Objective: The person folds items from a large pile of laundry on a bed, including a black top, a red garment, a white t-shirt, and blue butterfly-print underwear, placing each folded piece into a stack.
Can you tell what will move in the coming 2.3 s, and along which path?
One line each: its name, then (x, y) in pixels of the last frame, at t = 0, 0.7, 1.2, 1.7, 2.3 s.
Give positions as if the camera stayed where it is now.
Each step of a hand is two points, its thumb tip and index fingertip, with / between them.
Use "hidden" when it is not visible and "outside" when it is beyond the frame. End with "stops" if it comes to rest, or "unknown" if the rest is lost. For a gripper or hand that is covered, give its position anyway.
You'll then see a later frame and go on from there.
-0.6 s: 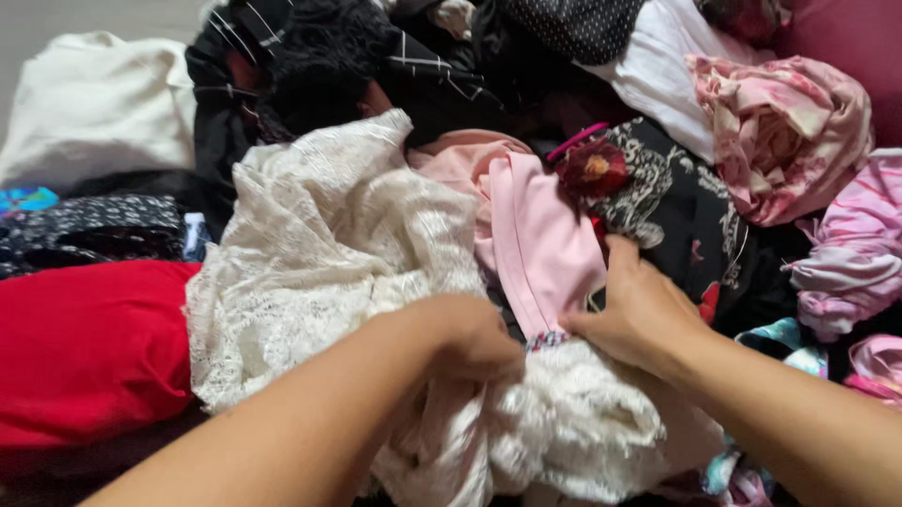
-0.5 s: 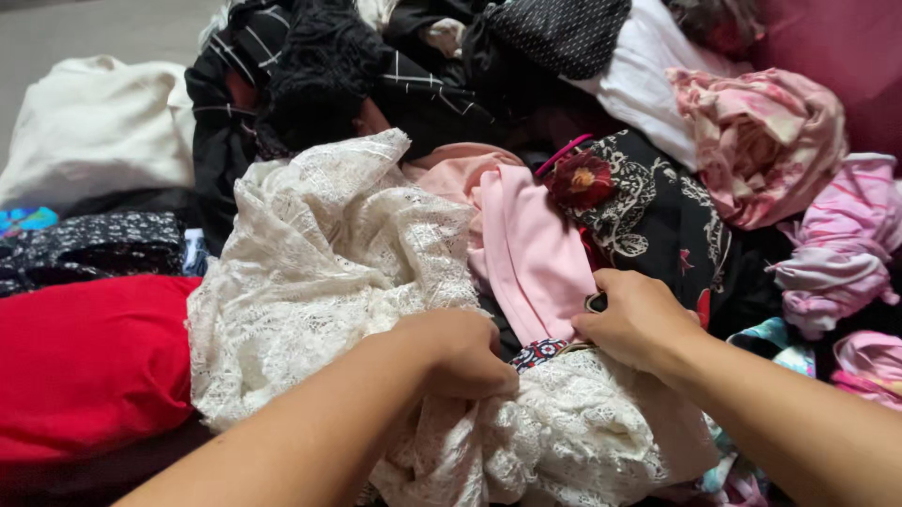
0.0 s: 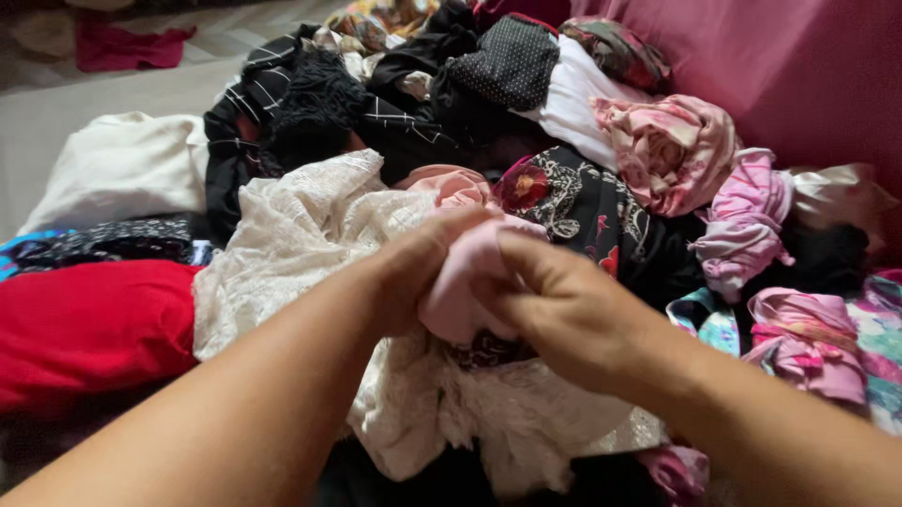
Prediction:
light pink garment: (472, 282) outside outside outside outside
left hand: (476, 203)/(509, 231) outside outside/(714, 496) outside outside
right hand: (476, 296)/(453, 296) outside unknown

